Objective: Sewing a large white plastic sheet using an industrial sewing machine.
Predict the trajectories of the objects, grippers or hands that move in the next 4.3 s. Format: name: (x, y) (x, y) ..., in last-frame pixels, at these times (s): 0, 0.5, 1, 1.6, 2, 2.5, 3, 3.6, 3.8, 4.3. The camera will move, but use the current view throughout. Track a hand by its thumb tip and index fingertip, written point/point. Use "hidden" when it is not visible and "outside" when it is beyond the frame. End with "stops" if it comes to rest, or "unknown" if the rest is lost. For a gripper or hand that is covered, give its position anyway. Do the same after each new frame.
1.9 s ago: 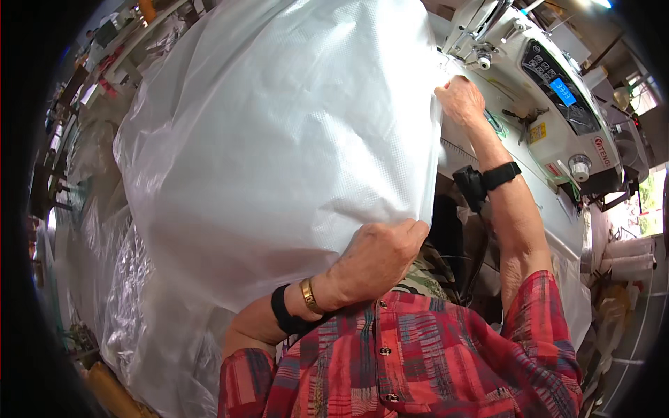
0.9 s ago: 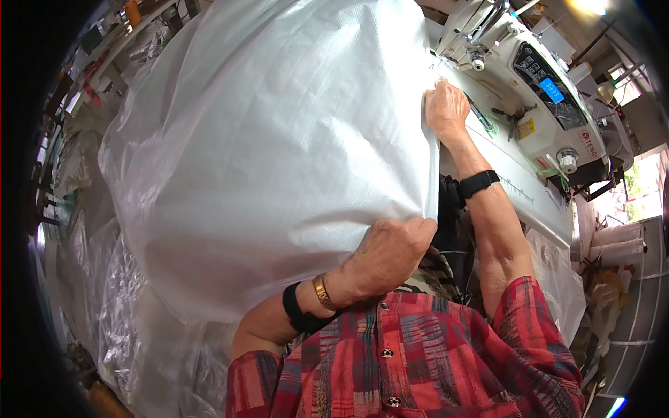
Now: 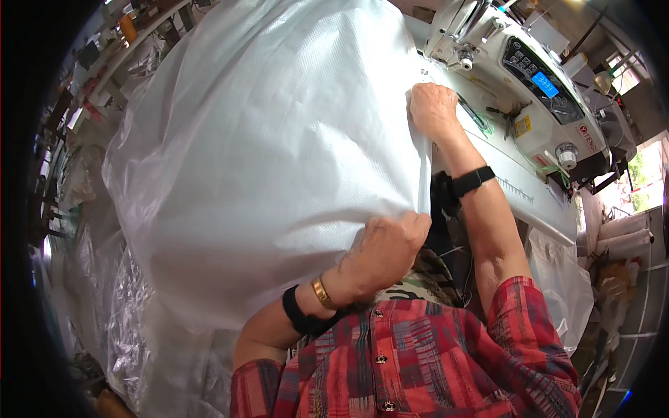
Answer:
large white plastic sheet: (277, 157) (270, 152) (268, 145) (272, 167) (269, 175) (271, 191) (277, 213) (270, 212) (270, 193) (289, 229)
left hand: (415, 234)/(410, 234) (407, 237)/(407, 236) (409, 200)/(404, 199) (375, 226)/(367, 217) (334, 236)/(325, 230) (330, 248)/(322, 239) (326, 270)/(323, 270) (301, 254)/(293, 261) (291, 242)/(283, 249) (354, 281)/(344, 283)
right hand: (420, 103)/(419, 106) (422, 112)/(420, 111) (421, 88)/(425, 83) (376, 239)/(373, 226) (340, 260)/(337, 260) (342, 257)/(339, 261) (318, 315)/(316, 319) (350, 254)/(353, 258) (344, 243)/(347, 247) (394, 310)/(384, 310)

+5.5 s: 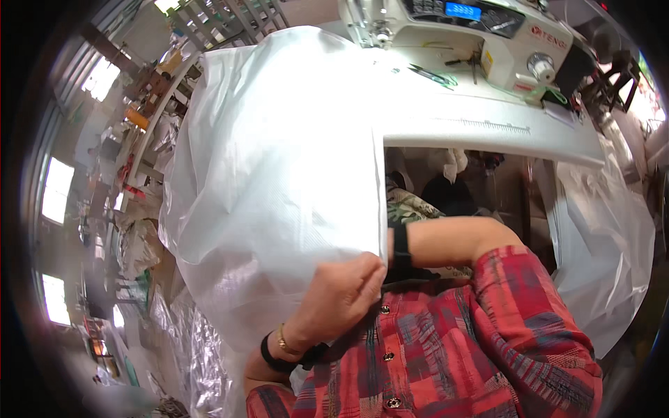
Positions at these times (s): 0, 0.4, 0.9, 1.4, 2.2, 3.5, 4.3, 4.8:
large white plastic sheet: (282, 178) (267, 187) (276, 191) (284, 197) (282, 190) (280, 184) (275, 165) (278, 149)
left hand: (382, 271)/(375, 274) (398, 270)/(388, 273) (426, 260)/(406, 265) (437, 262)/(422, 263) (421, 254)/(409, 256) (413, 223)/(403, 224) (406, 228)/(395, 229) (390, 188)/(379, 192)
right hand: (347, 193)/(344, 174) (392, 109)/(404, 119) (391, 83)/(395, 80) (398, 81)/(400, 79) (398, 87)/(401, 88) (398, 92)/(401, 85) (394, 120)/(394, 117) (382, 104)/(380, 104)

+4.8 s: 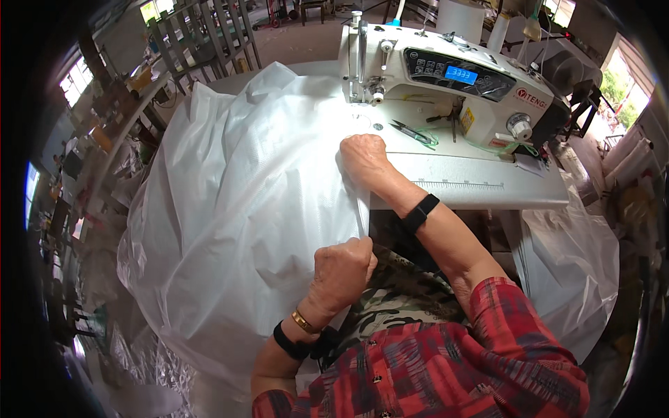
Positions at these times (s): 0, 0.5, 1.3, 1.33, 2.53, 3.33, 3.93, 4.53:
large white plastic sheet: (251, 209) (247, 215) (247, 245) (248, 250) (287, 252) (295, 249) (286, 259) (278, 285)
left hand: (373, 252)/(362, 257) (381, 224)/(367, 227) (293, 270)/(288, 268) (292, 271)/(287, 268) (311, 281)/(292, 293) (362, 311)/(364, 316) (361, 310)/(358, 316) (381, 313)/(375, 314)
right hand: (355, 160)/(354, 159) (354, 136)/(353, 122) (370, 307)/(366, 301) (375, 311)/(372, 305) (363, 324)/(367, 314) (367, 375)/(371, 368) (421, 274)/(430, 279) (389, 327)/(400, 322)

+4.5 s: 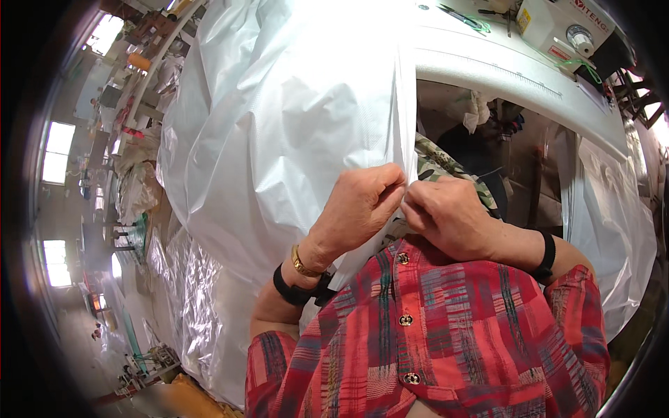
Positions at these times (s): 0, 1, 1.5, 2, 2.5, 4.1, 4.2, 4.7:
large white plastic sheet: (287, 136) (283, 81) (273, 94) (279, 101) (287, 103) (279, 104) (281, 104) (285, 109)
left hand: (402, 189)/(394, 188) (370, 172)/(358, 171) (391, 195)/(382, 202) (410, 190)/(400, 202) (440, 195)/(428, 195) (411, 175)/(402, 178) (411, 166)/(402, 169) (417, 142)/(406, 147)
right hand: (408, 209)/(422, 207) (316, 147)/(313, 136) (409, 54)/(406, 65) (401, 7)/(416, 7) (402, 13)/(417, 7) (406, 22)/(408, 24) stops

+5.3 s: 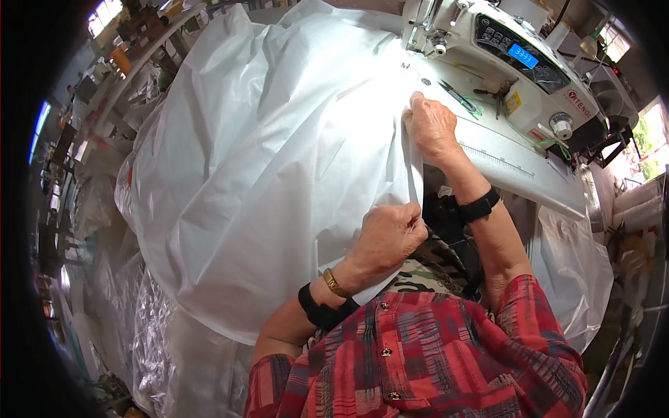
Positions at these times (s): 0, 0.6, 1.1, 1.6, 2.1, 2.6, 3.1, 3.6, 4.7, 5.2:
large white plastic sheet: (274, 167) (275, 160) (268, 159) (269, 169) (271, 169) (273, 139) (192, 84) (231, 124) (217, 135) (230, 135)
left hand: (421, 223)/(407, 226) (423, 219)/(410, 223) (406, 184)/(394, 187) (411, 206)/(399, 211) (420, 267)/(409, 266) (350, 223)/(350, 210) (285, 236)/(285, 225) (389, 290)/(403, 277) (333, 154)/(338, 157) (339, 163)/(337, 162)
right hand: (411, 113)/(418, 108) (408, 118)/(407, 116) (397, 94)/(397, 95) (409, 140)/(424, 129) (388, 184)/(383, 193) (415, 151)/(397, 140) (347, 161)/(323, 163) (350, 186)/(339, 188) (316, 231)/(320, 238) (334, 251)/(332, 258)

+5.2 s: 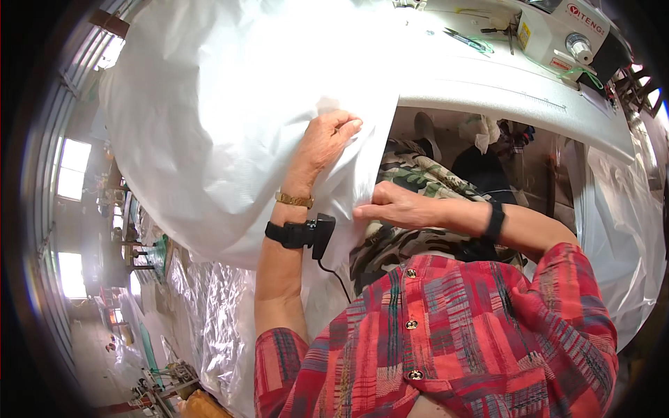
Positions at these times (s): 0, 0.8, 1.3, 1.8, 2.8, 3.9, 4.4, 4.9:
large white plastic sheet: (251, 120) (269, 153) (271, 165) (263, 177) (264, 174) (268, 174) (261, 181) (264, 174)
left hand: (356, 124)/(357, 124) (375, 182)/(373, 170) (411, 197)/(399, 200) (412, 197)/(400, 203) (400, 203)/(403, 205) (382, 193)/(379, 201) (397, 201)/(395, 205) (393, 203)/(394, 207)
right hand: (358, 205)/(361, 213) (438, 212)/(443, 222) (432, 222)/(446, 225) (422, 224)/(429, 217) (403, 251)/(408, 241) (454, 204)/(442, 190) (414, 234)/(408, 228) (400, 250)/(403, 243)

